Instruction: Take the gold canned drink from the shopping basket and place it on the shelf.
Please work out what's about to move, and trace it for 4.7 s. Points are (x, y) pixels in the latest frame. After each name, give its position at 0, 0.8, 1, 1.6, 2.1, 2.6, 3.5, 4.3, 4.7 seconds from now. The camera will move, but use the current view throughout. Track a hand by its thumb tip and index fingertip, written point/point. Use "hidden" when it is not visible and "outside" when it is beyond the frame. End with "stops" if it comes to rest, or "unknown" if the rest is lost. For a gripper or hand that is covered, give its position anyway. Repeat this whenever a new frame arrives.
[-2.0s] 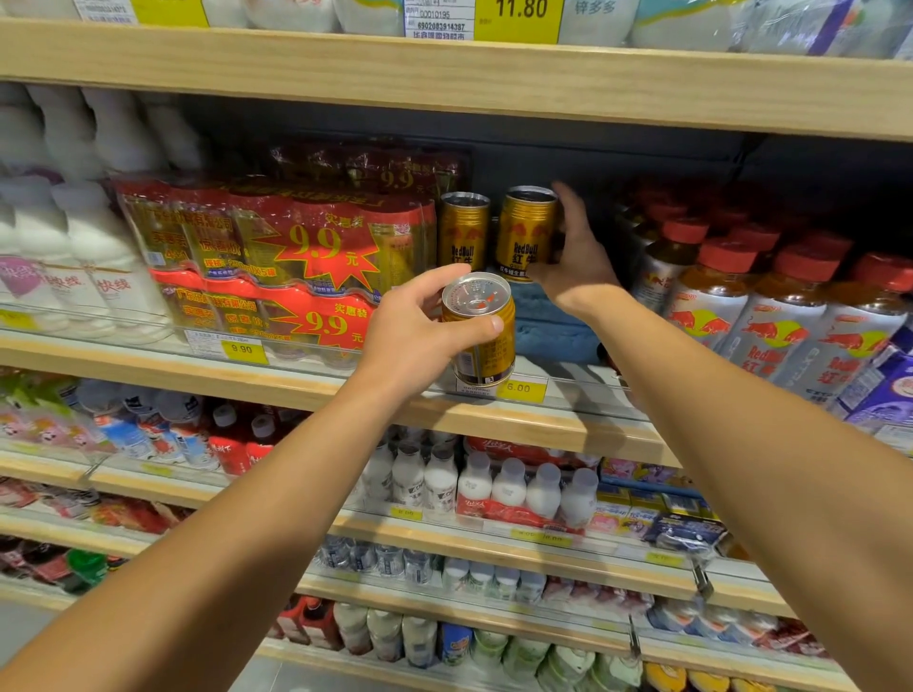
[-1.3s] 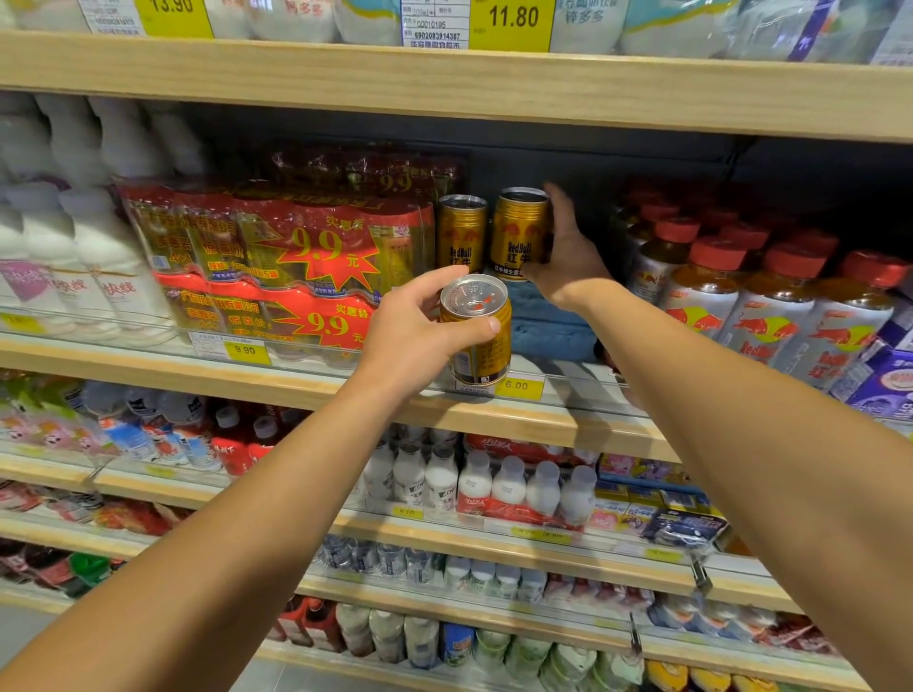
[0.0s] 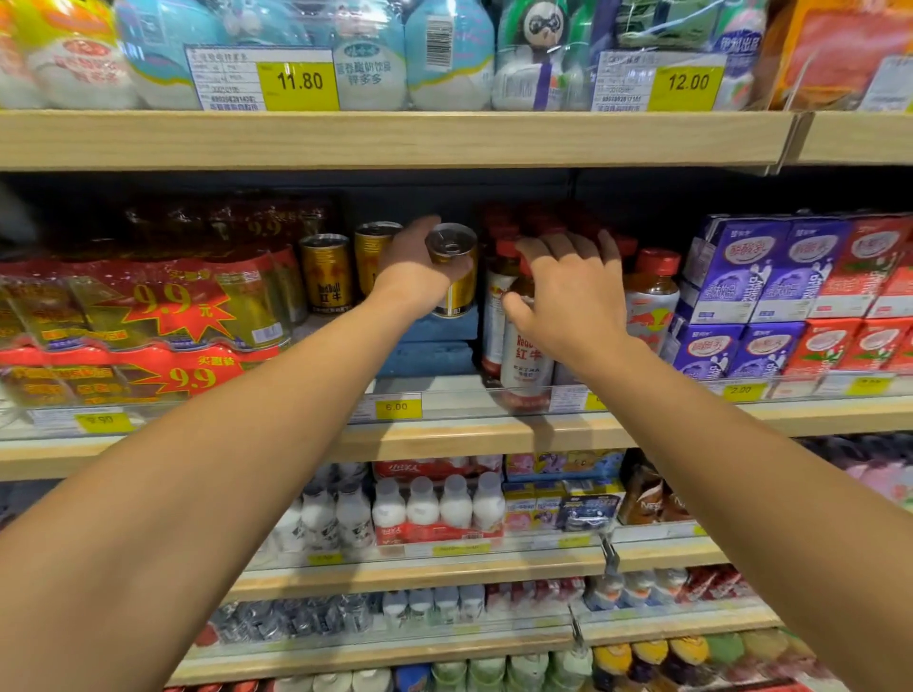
gold Red Bull can: (375, 254) hidden hidden hidden (394, 292) (391, 290) (381, 255) hidden hidden
left hand: (471, 257)/(438, 216) (452, 279)/(455, 225) (456, 271)/(442, 233) (461, 263)/(432, 234) (448, 250)/(435, 229) (439, 238)/(444, 231) (411, 288)/(408, 258) outside outside
right hand: (510, 288)/(524, 252) (512, 286)/(525, 255) (514, 286)/(530, 266) (514, 285)/(530, 258) (516, 284)/(536, 276) (514, 285)/(533, 271) (499, 296)/(517, 249) outside/(514, 671) outside

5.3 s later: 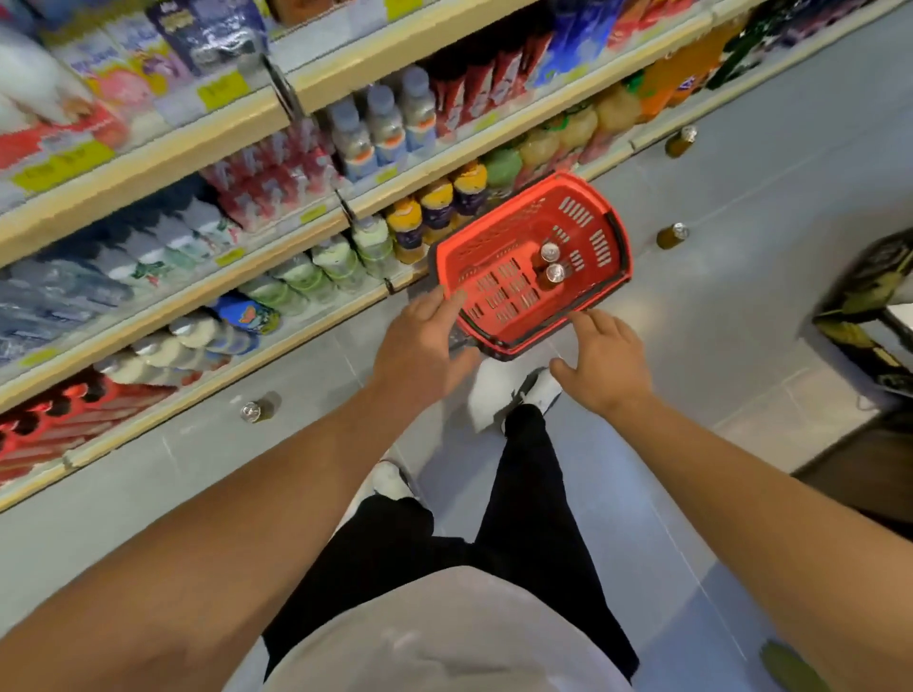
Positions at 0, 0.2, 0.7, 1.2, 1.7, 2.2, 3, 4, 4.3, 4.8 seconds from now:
gold Red Bull can: (552, 275) (552, 275) (552, 275) (552, 275) (552, 274) (552, 277) (560, 253) (537, 275) (362, 322) outside
gold Red Bull can: (546, 255) (546, 255) (546, 255) (546, 255) (546, 255) (551, 256) (527, 250) (403, 310) (188, 393) outside
left hand: (477, 345)/(457, 286) (547, 286)/(522, 239) (569, 234)/(562, 199) (527, 254)/(528, 231) (528, 258)/(530, 238) (540, 265)/(552, 245) (524, 262)/(527, 239) (420, 323)/(382, 279) (207, 398)/(150, 354) outside
right hand: (552, 357)/(572, 310) (609, 304)/(624, 270) (597, 257)/(610, 237) (545, 267)/(562, 265) (539, 278)/(568, 271) (541, 280)/(565, 274) (547, 262)/(575, 249) (518, 295)/(534, 244) (349, 333)/(367, 280) outside

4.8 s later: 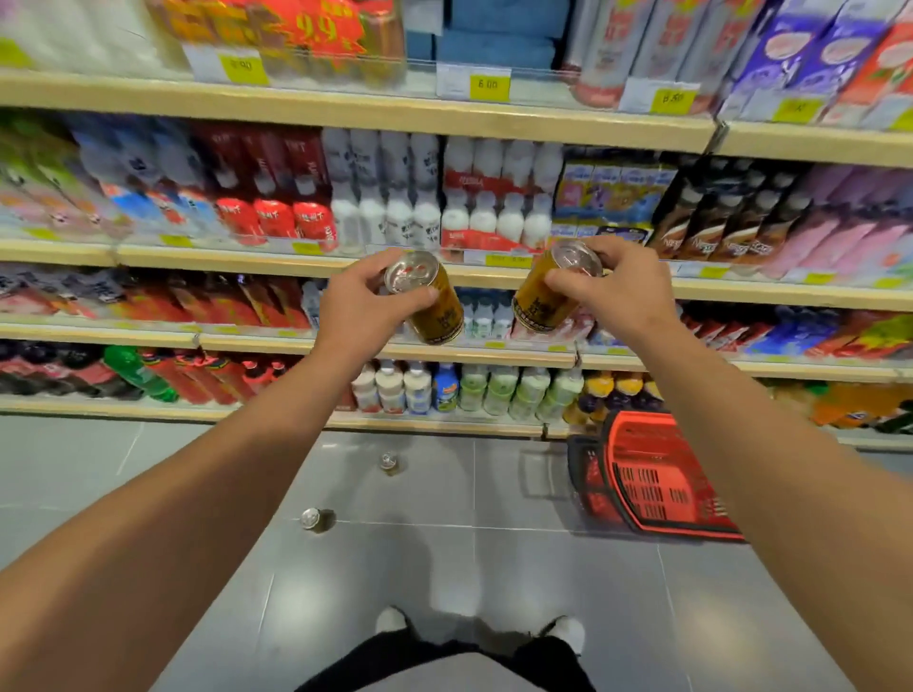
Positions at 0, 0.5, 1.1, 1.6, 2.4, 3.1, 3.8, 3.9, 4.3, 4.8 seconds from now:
gold Red Bull can: (555, 285) (477, 121) outside (457, 32) (446, 47) (441, 52) (427, 74) stops
gold Red Bull can: (425, 297) (342, 141) outside (367, 8) (367, 16) (373, 3) outside outside outside (509, 21)
left hand: (435, 294)/(417, 266) (354, 129)/(335, 95) outside outside (371, 3)/outside outside outside outside outside (534, 1)/outside
right hand: (549, 273)/(567, 255) (449, 88)/(486, 60) outside outside (437, 34)/outside (439, 33)/outside (483, 12)/outside outside outside outside

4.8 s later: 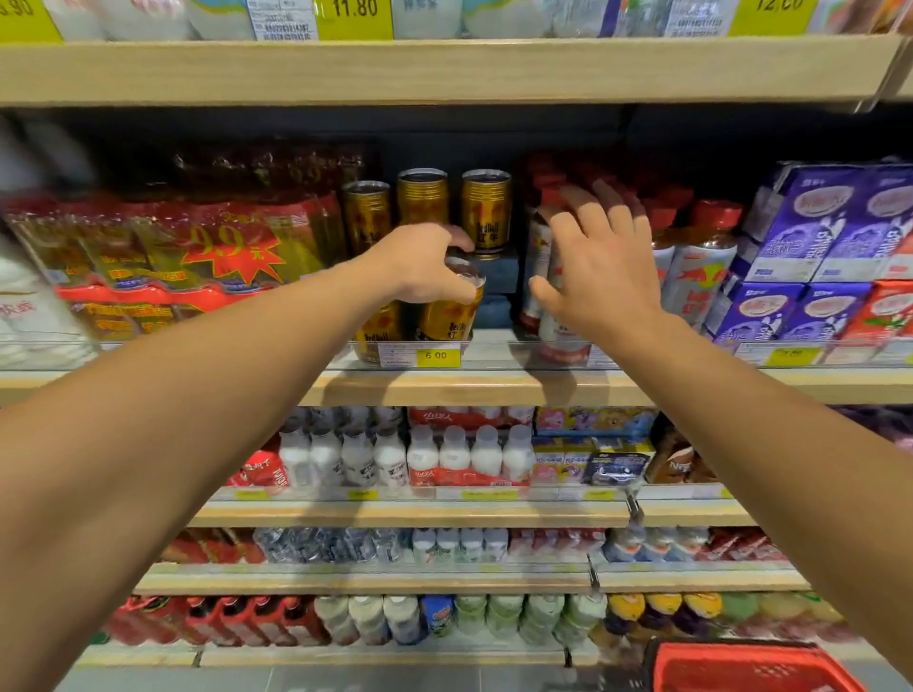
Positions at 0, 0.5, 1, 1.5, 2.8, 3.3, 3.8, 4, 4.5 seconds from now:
left hand: (475, 285)/(471, 242) (455, 297)/(455, 265) (461, 303)/(449, 279) (461, 306)/(447, 271) outside outside outside outside outside
right hand: (535, 278)/(558, 222) (535, 280)/(555, 224) (535, 281)/(555, 224) (518, 280)/(538, 211) outside outside outside outside outside

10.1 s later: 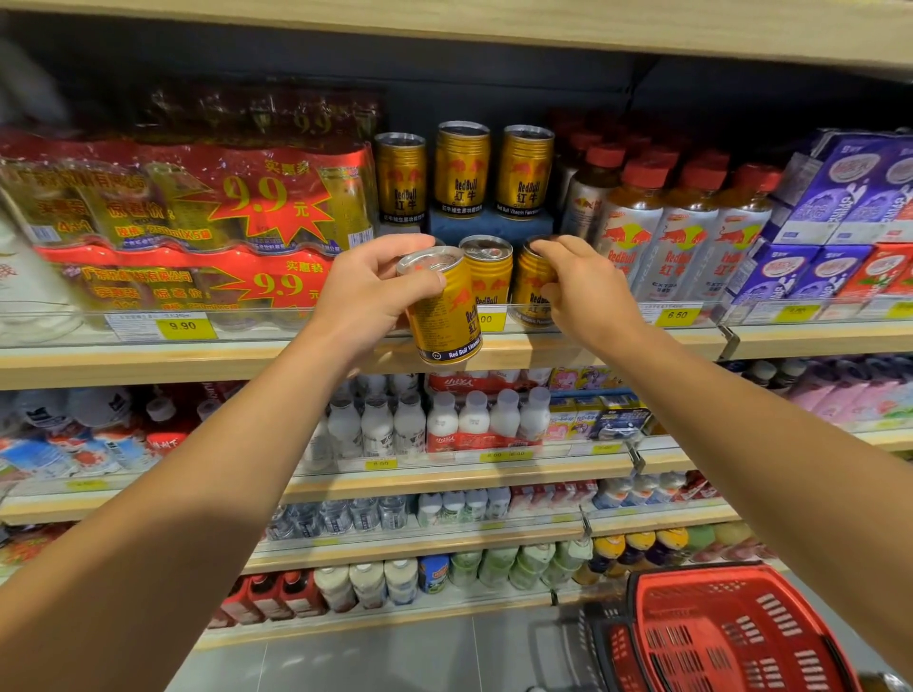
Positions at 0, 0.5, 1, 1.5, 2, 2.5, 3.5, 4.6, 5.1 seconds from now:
gold Red Bull can: (441, 304) (468, 259) (554, 196) (555, 211) (555, 209) (553, 209) (582, 216) hidden hidden
left hand: (439, 278)/(437, 243) (472, 230)/(468, 190) (581, 167)/(566, 128) (582, 178)/(570, 143) (578, 197)/(576, 138) (581, 197)/(576, 139) (666, 520)/(633, 451) outside outside
right hand: (555, 286)/(535, 238) (570, 266)/(569, 224) (636, 202)/(653, 162) (627, 208)/(644, 186) (630, 205)/(642, 179) (628, 207)/(641, 183) (689, 547)/(711, 488) outside outside

